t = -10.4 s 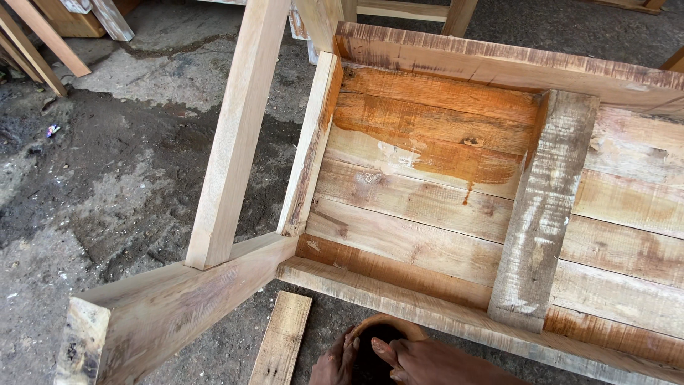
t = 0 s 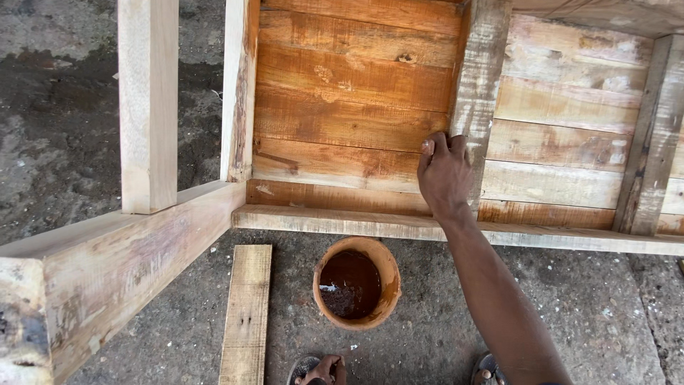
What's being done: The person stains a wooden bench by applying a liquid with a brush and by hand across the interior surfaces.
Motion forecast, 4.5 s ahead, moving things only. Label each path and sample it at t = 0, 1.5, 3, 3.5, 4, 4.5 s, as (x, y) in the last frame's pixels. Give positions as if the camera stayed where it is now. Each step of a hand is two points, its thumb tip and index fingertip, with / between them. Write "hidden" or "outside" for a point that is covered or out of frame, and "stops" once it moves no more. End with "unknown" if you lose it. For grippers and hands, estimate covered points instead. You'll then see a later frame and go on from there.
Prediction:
wooden-handled paintbrush: (429, 148) (282, 176) (436, 181) (335, 264) (342, 293) (353, 290)
left hand: (341, 360)/(345, 364) (337, 357)/(334, 362) (337, 352)/(334, 359) (311, 307)/(307, 291) (316, 304)/(311, 289) (316, 299)/(309, 286)
right hand: (427, 145)/(431, 141) (274, 182)/(265, 176) (433, 179)/(428, 182) (340, 267)/(340, 275) (350, 304)/(350, 304) (344, 289)/(350, 299)

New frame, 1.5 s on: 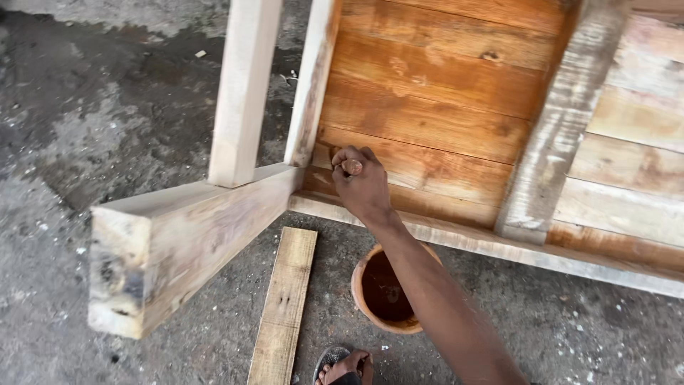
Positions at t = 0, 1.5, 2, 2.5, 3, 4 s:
wooden-handled paintbrush: (351, 167) (517, 196) (383, 263) (387, 293) (404, 294) (410, 289)
left hand: (370, 356)/(365, 359) (371, 351)/(366, 356) (357, 301)/(353, 284) (362, 300)/(357, 283) (364, 295)/(356, 280) (364, 293)/(358, 278)
right hand: (341, 171)/(334, 164) (513, 194)/(507, 196) (388, 267)/(387, 275) (393, 307)/(393, 307) (396, 291)/(398, 302) (408, 298)/(409, 294)

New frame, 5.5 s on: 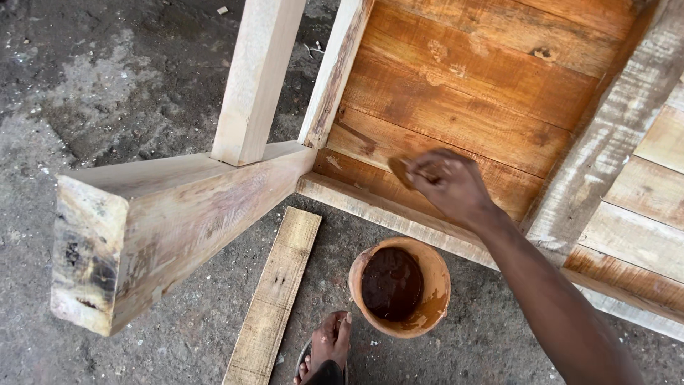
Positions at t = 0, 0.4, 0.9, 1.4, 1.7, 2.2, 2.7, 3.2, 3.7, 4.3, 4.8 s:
wooden-handled paintbrush: (415, 173) (473, 212) (364, 136) (355, 154) (340, 152) (358, 170) (353, 163) (354, 163) (350, 177) (346, 183) (325, 166)
right hand: (412, 174)/(412, 167) (474, 226)/(460, 216) (357, 142)/(357, 146) (343, 159)/(344, 160) (333, 161)/(327, 163) (348, 180)/(342, 176) (342, 170)/(339, 168) (342, 167)/(341, 164) (362, 166)/(334, 184) (355, 178)/(337, 177) (324, 174)/(316, 168)

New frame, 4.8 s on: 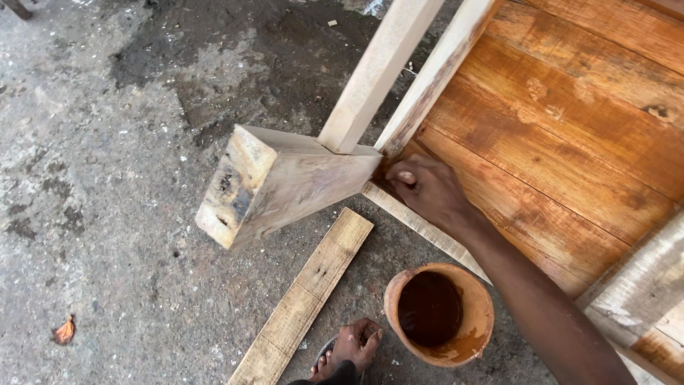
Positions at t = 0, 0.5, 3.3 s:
wooden-handled paintbrush: (398, 175) (427, 181) (415, 180)
right hand: (396, 182)/(389, 175) (413, 190)/(419, 184) (411, 186)/(401, 176)

